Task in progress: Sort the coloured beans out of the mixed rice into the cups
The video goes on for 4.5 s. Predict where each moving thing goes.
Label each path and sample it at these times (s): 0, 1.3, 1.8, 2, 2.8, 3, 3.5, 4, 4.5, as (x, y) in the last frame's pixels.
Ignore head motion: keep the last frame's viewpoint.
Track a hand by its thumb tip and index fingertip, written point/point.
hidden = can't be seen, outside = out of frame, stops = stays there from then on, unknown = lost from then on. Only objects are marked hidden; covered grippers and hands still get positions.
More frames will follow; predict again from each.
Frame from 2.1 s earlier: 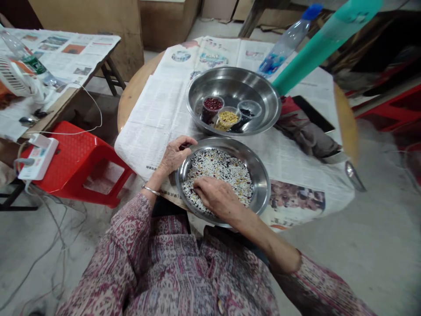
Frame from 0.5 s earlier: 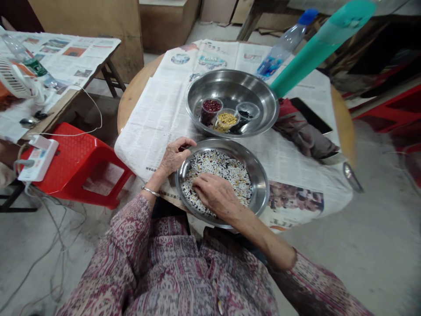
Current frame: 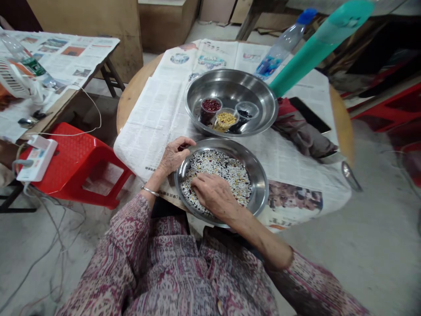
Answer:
right hand: (195, 185)/(193, 189) (204, 185)/(202, 185) (211, 174)/(206, 173) (201, 185)/(195, 186) (209, 163)/(204, 159) (208, 165)/(200, 163) (198, 163)/(191, 158) (205, 171)/(202, 170) (209, 174)/(201, 174)

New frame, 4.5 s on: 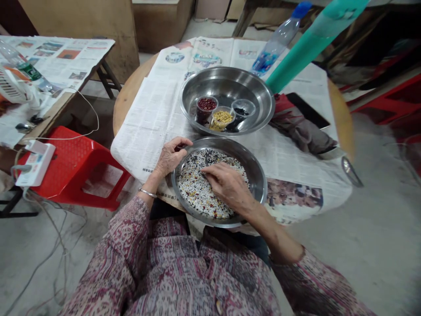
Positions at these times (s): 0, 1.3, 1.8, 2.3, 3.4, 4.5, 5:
left hand: (184, 153)/(191, 147) (184, 153)/(191, 146) (183, 153)/(191, 146) (183, 153)/(191, 147) (183, 153)/(190, 147) (190, 168)/(201, 169) (221, 189)/(228, 191)
right hand: (206, 175)/(198, 174) (197, 170)/(191, 172) (224, 166)/(218, 162) (192, 173)/(185, 173) (227, 181)/(219, 177) (249, 178)/(247, 171) (246, 176)/(241, 174)

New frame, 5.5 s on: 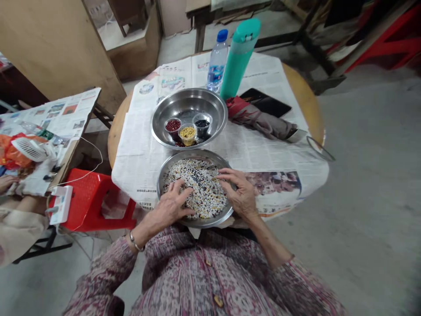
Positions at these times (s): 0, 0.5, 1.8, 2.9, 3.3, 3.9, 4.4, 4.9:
left hand: (193, 209)/(193, 191) (196, 172)/(198, 165) (218, 192)/(215, 168) (219, 207)/(221, 202) (182, 181)/(186, 180) (204, 193)/(207, 194) (183, 198)/(182, 184) (198, 181)/(210, 174)
right hand: (221, 180)/(215, 179) (221, 180)/(216, 179) (233, 175)/(219, 166) (231, 174)/(217, 169) stops

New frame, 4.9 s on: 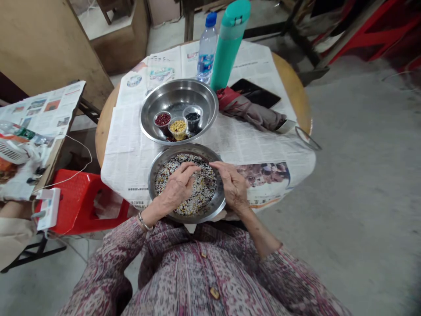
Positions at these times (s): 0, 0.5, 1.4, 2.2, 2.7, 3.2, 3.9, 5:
left hand: (190, 177)/(201, 169) (189, 186)/(196, 188) (187, 179)/(201, 177) (185, 183)/(191, 185) (181, 176)/(186, 169) (195, 184)/(204, 180) (178, 195)/(183, 195) (182, 185)/(191, 184)

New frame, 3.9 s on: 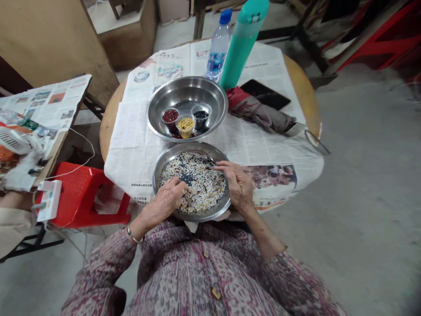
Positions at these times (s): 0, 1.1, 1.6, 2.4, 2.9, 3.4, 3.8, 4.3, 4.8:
left hand: (181, 192)/(187, 193) (187, 182)/(195, 182) (184, 205)/(187, 196) (187, 196)/(183, 193) (200, 197)/(205, 198) (177, 178)/(182, 175) (208, 204)/(211, 199) (177, 175)/(180, 167) (180, 178)/(186, 170)

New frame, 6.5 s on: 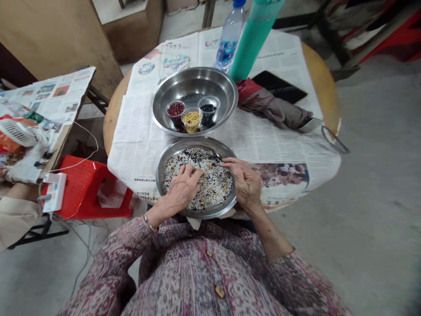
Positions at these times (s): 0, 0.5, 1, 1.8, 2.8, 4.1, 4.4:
left hand: (198, 182)/(204, 175) (185, 182)/(191, 182) (187, 191)/(193, 183) (194, 170)/(197, 168) (194, 166)/(197, 158) (179, 170)/(193, 166) (182, 168)/(192, 167)

